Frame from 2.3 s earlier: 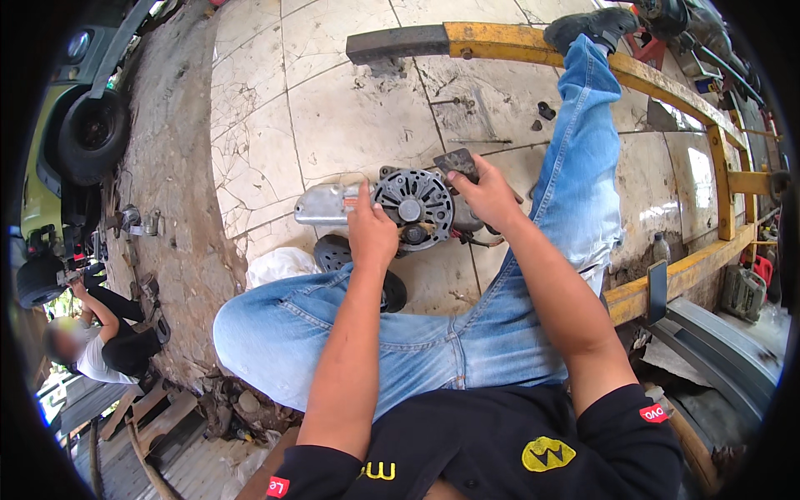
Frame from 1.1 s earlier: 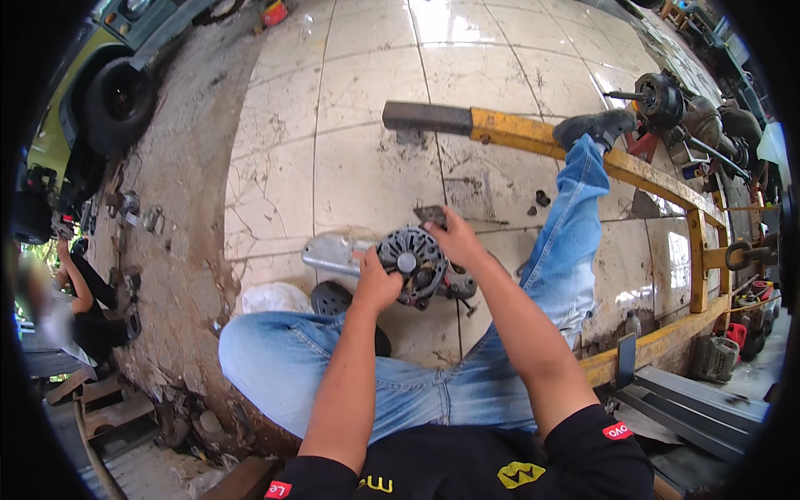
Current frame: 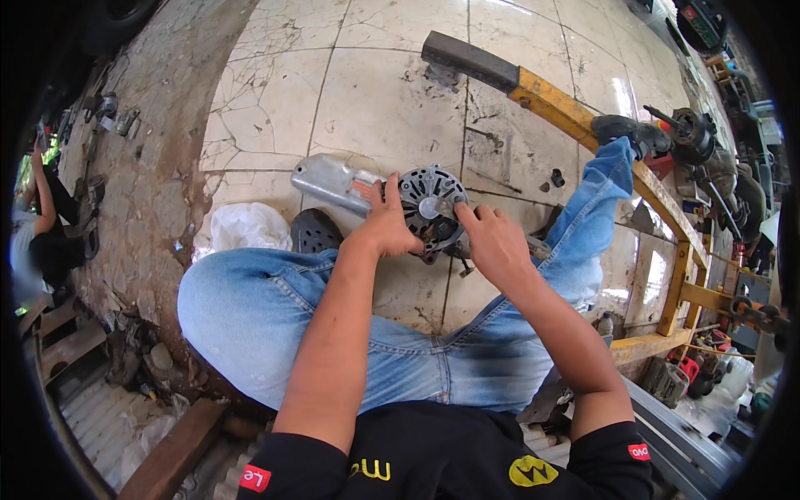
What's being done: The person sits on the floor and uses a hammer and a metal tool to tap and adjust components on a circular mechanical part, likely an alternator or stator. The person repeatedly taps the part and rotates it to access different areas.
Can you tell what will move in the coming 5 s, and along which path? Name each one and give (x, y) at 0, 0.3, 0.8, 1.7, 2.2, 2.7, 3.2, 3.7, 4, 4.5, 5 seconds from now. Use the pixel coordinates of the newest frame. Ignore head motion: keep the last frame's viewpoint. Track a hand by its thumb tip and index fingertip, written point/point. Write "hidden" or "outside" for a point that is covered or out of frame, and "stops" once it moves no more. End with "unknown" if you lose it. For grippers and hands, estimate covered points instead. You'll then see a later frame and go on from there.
round silver alternator: (429, 209) (430, 207) (431, 208) (430, 207) (423, 208) (415, 206) (419, 212) (414, 210) (416, 205) (416, 205) (388, 187)
rusty flat scraper: (510, 232) (507, 236) (507, 236) (506, 240) (502, 196) (480, 234) (487, 236) stops
left hand: (420, 249)/(385, 175) (432, 257)/(384, 174) (436, 261)/(391, 177) (433, 256)/(394, 172) (420, 258)/(394, 167) (397, 234)/(393, 159) (398, 211)/(414, 169) (408, 190)/(404, 168) (406, 184)/(388, 181) (411, 183)/(396, 176) (377, 167)/(362, 168)
right hand: (475, 233)/(467, 211) (472, 234)/(463, 211) (462, 237)/(459, 214) (456, 246)/(457, 215) (496, 189)/(500, 178) (479, 229)/(475, 221) (540, 234)/(557, 238) (488, 193)/(488, 196) (461, 190)/(450, 201) (463, 199)/(429, 203) (438, 172)/(423, 191)

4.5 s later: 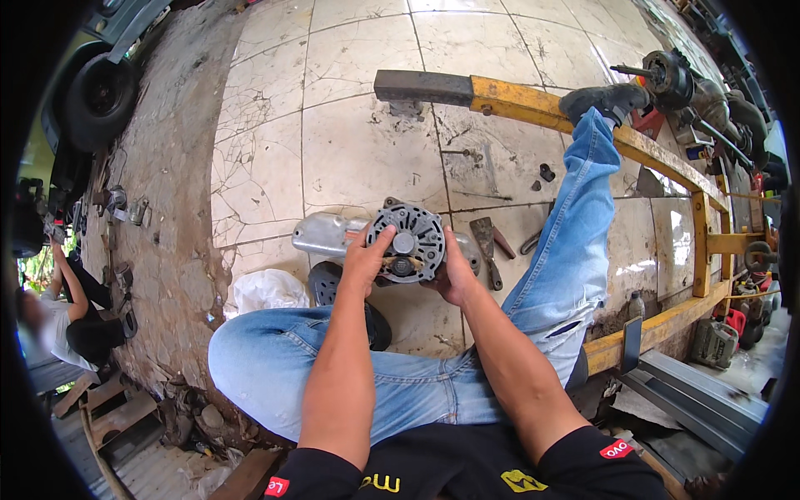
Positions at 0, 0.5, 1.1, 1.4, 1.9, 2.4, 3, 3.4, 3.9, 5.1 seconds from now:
round silver alternator: (405, 242) (376, 232) (378, 235) (383, 241) (386, 233) (397, 225) (398, 224) (391, 228) stops
thin metal rod tool: (482, 195) (482, 195) (482, 195) (480, 196) (481, 161) (407, 159) (418, 154) (429, 154) (444, 164) (433, 149)
left hand: (391, 226)/(381, 220) (359, 218)/(350, 219) (356, 220)/(353, 220) (362, 222)/(357, 219) (365, 217)/(359, 212) (376, 211)/(368, 206) (377, 211)/(370, 204) (375, 213)/(365, 205) (373, 212)/(365, 205) (379, 214)/(370, 204)
right hand: (447, 225)/(420, 236) (417, 207)/(413, 226) (491, 249)/(499, 253) (495, 217)/(497, 207) (461, 172)/(461, 172) (405, 182)/(417, 184) (409, 175)/(424, 177) (414, 174)/(423, 177) (419, 179)/(428, 180) (416, 168)/(424, 171)

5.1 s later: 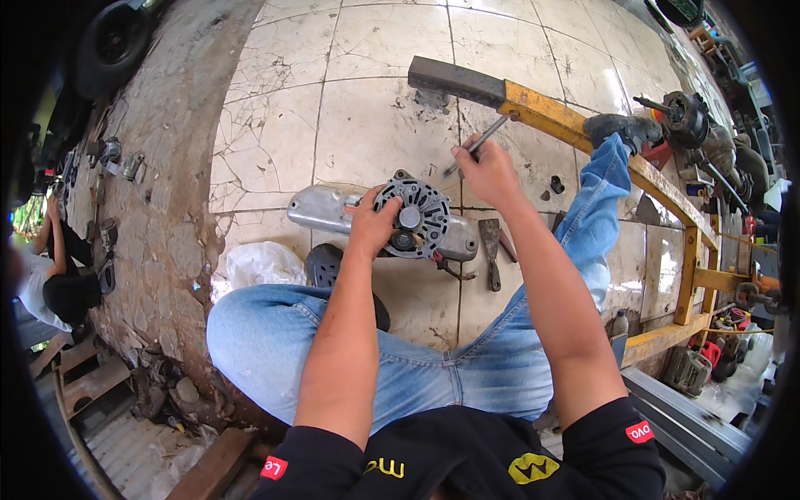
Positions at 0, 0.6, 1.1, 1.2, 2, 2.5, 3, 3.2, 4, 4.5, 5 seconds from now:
round silver alternator: (411, 217) (412, 216) (415, 215) (415, 216) (415, 215) (414, 217) (411, 217) (411, 216) (413, 219) (414, 219) (427, 215)
thin metal rod tool: (478, 144) (494, 169) (462, 177) (479, 175) (486, 241) (504, 235) (519, 227) (484, 231) (501, 178) (499, 174) (484, 169)
right hand: (451, 158)/(456, 163) (459, 176)/(462, 179) (444, 185)/(447, 185) (452, 181)/(454, 180) (466, 238)/(459, 229) (479, 231)/(469, 228) (492, 230)/(486, 226) (466, 232)/(465, 233) (480, 185)/(482, 195) (479, 173)/(480, 182) (467, 170)/(473, 177)

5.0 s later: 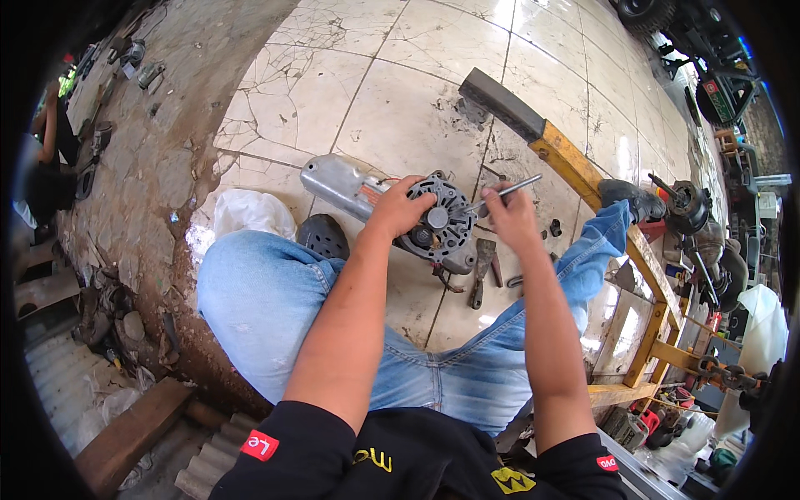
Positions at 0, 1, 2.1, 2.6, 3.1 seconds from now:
round silver alternator: (436, 217) (435, 218) (425, 218) (414, 216) (412, 213)
thin metal rod tool: (505, 191) (520, 183) (514, 210) (516, 198) (506, 219)
left hand: (432, 199)/(422, 184) (429, 198)/(420, 182) (422, 195)/(415, 180) (414, 192)/(406, 178) (412, 189)/(404, 176)
right hand: (490, 187)/(492, 195) (494, 182)/(495, 190) (498, 203)/(495, 213) (500, 192)/(494, 200) (503, 207)/(496, 215)

